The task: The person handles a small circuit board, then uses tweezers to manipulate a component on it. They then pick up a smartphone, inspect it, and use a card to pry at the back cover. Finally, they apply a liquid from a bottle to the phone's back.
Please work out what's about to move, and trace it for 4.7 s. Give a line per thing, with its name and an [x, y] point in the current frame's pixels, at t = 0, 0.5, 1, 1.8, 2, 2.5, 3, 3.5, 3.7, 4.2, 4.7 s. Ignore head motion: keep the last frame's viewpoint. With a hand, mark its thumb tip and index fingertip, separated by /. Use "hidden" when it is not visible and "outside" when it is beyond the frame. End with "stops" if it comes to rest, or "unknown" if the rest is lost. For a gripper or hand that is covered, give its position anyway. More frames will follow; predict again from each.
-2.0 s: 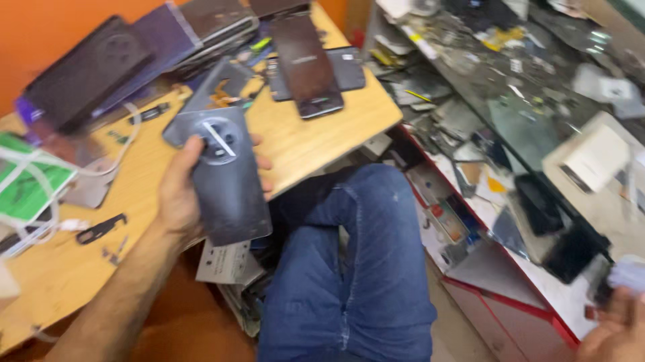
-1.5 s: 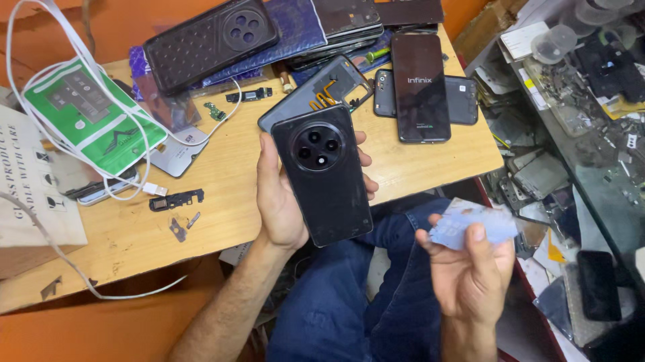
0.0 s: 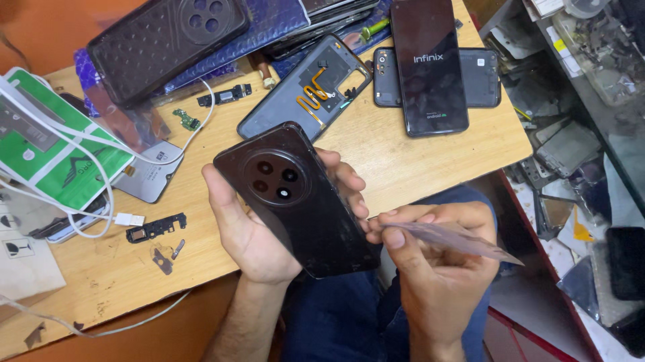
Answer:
black smartphone with round camera module: [297, 201] [301, 196] [334, 202] [326, 198] [290, 197] [294, 200] [297, 205] [299, 206] [300, 207] [306, 210] [307, 213]
thin bluish plastic pry card: [453, 239] [448, 244] [451, 240] [450, 248] [408, 250] [420, 216] [417, 215] [414, 210] [417, 209] [421, 207] [426, 204]
left hand: [196, 175]/[330, 167] [204, 174]/[334, 153] [303, 204]/[331, 133] [314, 229]/[329, 118] [219, 190]/[329, 132] [192, 206]/[327, 151] [197, 219]/[335, 154] [212, 231]/[340, 154] [213, 231]/[343, 158] [220, 235]/[350, 146] [219, 232]/[348, 148]
right hand: [392, 225]/[432, 217] [386, 231]/[423, 226] [422, 224]/[403, 212] [412, 229]/[413, 218] [371, 219]/[407, 219] [370, 202]/[411, 193] [369, 202]/[410, 201] [363, 201]/[417, 194] stops

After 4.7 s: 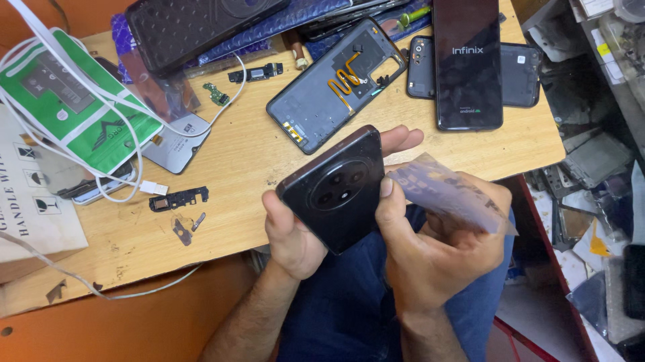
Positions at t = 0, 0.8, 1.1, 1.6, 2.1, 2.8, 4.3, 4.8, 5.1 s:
black smartphone with round camera module: [336, 190] [305, 175] [306, 177] [302, 176] [304, 175] [303, 174] [308, 183] stops
thin bluish plastic pry card: [450, 194] [439, 234] [430, 232] [430, 228] [424, 227] [424, 216] [439, 212] [435, 237] [449, 225]
left hand: [255, 197]/[379, 131] [202, 169]/[335, 129] [203, 176]/[338, 133] [201, 182]/[338, 138] [204, 183]/[338, 139] [205, 188]/[341, 144] [208, 169]/[337, 131] [213, 168]/[339, 133] [211, 172]/[335, 130]
right hand: [388, 185]/[445, 182] [393, 216]/[430, 214] [389, 215]/[427, 215] [388, 212]/[427, 217] [386, 209]/[421, 218] [382, 205]/[416, 204] [426, 237]/[468, 187] [407, 238]/[448, 198] [435, 212]/[447, 209]

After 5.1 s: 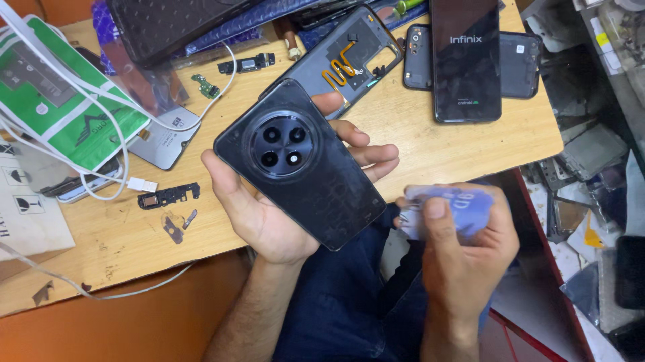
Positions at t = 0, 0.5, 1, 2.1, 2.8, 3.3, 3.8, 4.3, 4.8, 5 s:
black smartphone with round camera module: [300, 166] [300, 168] [296, 169] [289, 169] [289, 168] [287, 167] [290, 169] [294, 169] stops
thin bluish plastic pry card: [448, 213] [409, 214] [409, 213] [404, 216] [404, 216] [403, 214] [406, 214] [410, 212] [409, 212] [411, 207]
left hand: [197, 159]/[329, 113] [202, 165]/[331, 117] [196, 180]/[335, 117] [183, 187]/[337, 117] [186, 190]/[335, 124] [186, 189]/[337, 123] [189, 192]/[331, 139] [191, 190]/[335, 138] [193, 189]/[349, 127] [198, 183]/[351, 120]
right hand: [433, 200]/[446, 196] [378, 196]/[392, 183] [377, 193]/[388, 179] [375, 191]/[387, 185] [374, 189]/[384, 184] [372, 188]/[383, 186] [373, 187]/[382, 185] [374, 184]/[383, 184] [373, 184]/[383, 182] [373, 180]/[384, 178]

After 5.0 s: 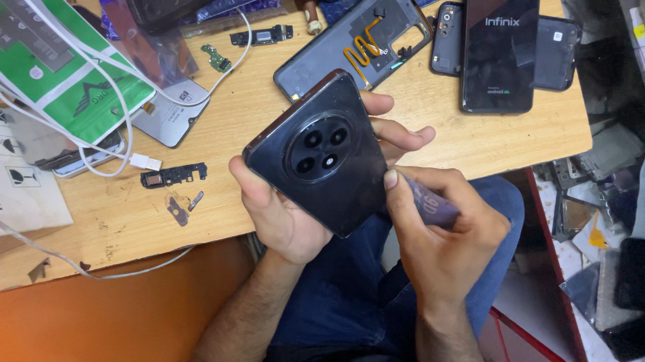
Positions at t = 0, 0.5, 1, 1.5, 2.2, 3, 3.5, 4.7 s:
black smartphone with round camera module: [321, 155] [327, 161] [387, 205] [415, 265] [354, 168] [349, 173] [367, 193] [371, 202]
thin bluish plastic pry card: [431, 203] [474, 221] [482, 237] [575, 272] [465, 224] [468, 223] [495, 223] [443, 219]
left hand: [223, 171]/[377, 109] [221, 153]/[363, 117] [218, 200]/[384, 136] [373, 207]/[461, 242] [258, 128]/[381, 123] [256, 144]/[375, 133] [291, 163]/[397, 147] [318, 158]/[414, 155]
right hand: [393, 172]/[405, 171] [433, 200]/[440, 191] [471, 232]/[461, 228] [516, 291]/[516, 268] [423, 192]/[442, 179] [424, 174]/[442, 171] [438, 161]/[460, 154] [394, 179]/[419, 154]

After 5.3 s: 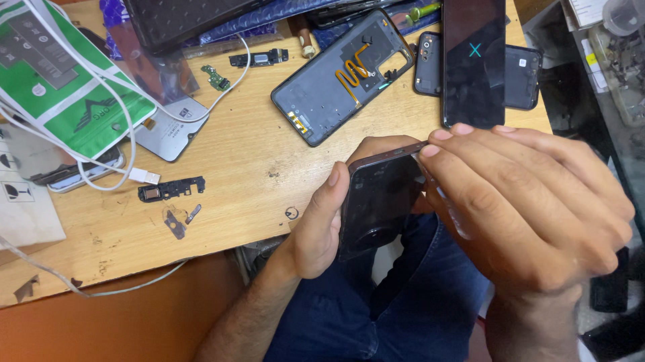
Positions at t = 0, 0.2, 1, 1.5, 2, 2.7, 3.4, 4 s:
black smartphone with round camera module: [380, 199] [380, 199] [379, 198] [391, 204] [402, 218] [406, 228] [402, 232] [406, 240]
thin bluish plastic pry card: [448, 208] [453, 206] [458, 187] [472, 162] [494, 164] [488, 168] [480, 172] [472, 181]
left hand: [334, 161]/[416, 154] [334, 160]/[416, 153] [342, 153]/[416, 148] [361, 141]/[426, 163] [377, 147]/[439, 174] [385, 152]/[442, 185] [383, 157]/[435, 198] [387, 165]/[442, 197]
right hand: [400, 174]/[430, 149] [409, 158]/[431, 147] [429, 137]/[438, 128] [436, 139]/[456, 123] [461, 153]/[476, 141] [453, 163]/[466, 148] [443, 168]/[457, 153] [435, 175]/[447, 163]

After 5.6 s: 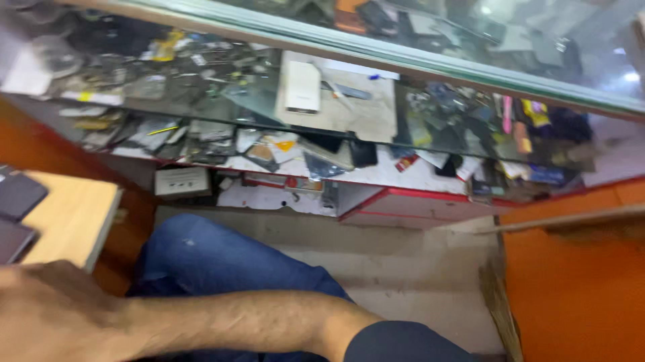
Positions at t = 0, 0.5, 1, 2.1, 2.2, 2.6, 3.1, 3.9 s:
thin bluish plastic pry card: hidden hidden [80, 285] outside outside outside outside outside
small squeeze bottle with green needle nozzle: [577, 155] [577, 155] hidden [47, 242] outside outside outside outside
left hand: outside/[11, 313] [2, 294]/[105, 242] outside/[38, 298] outside outside outside outside outside
right hand: outside [362, 170]/[360, 163] unknown

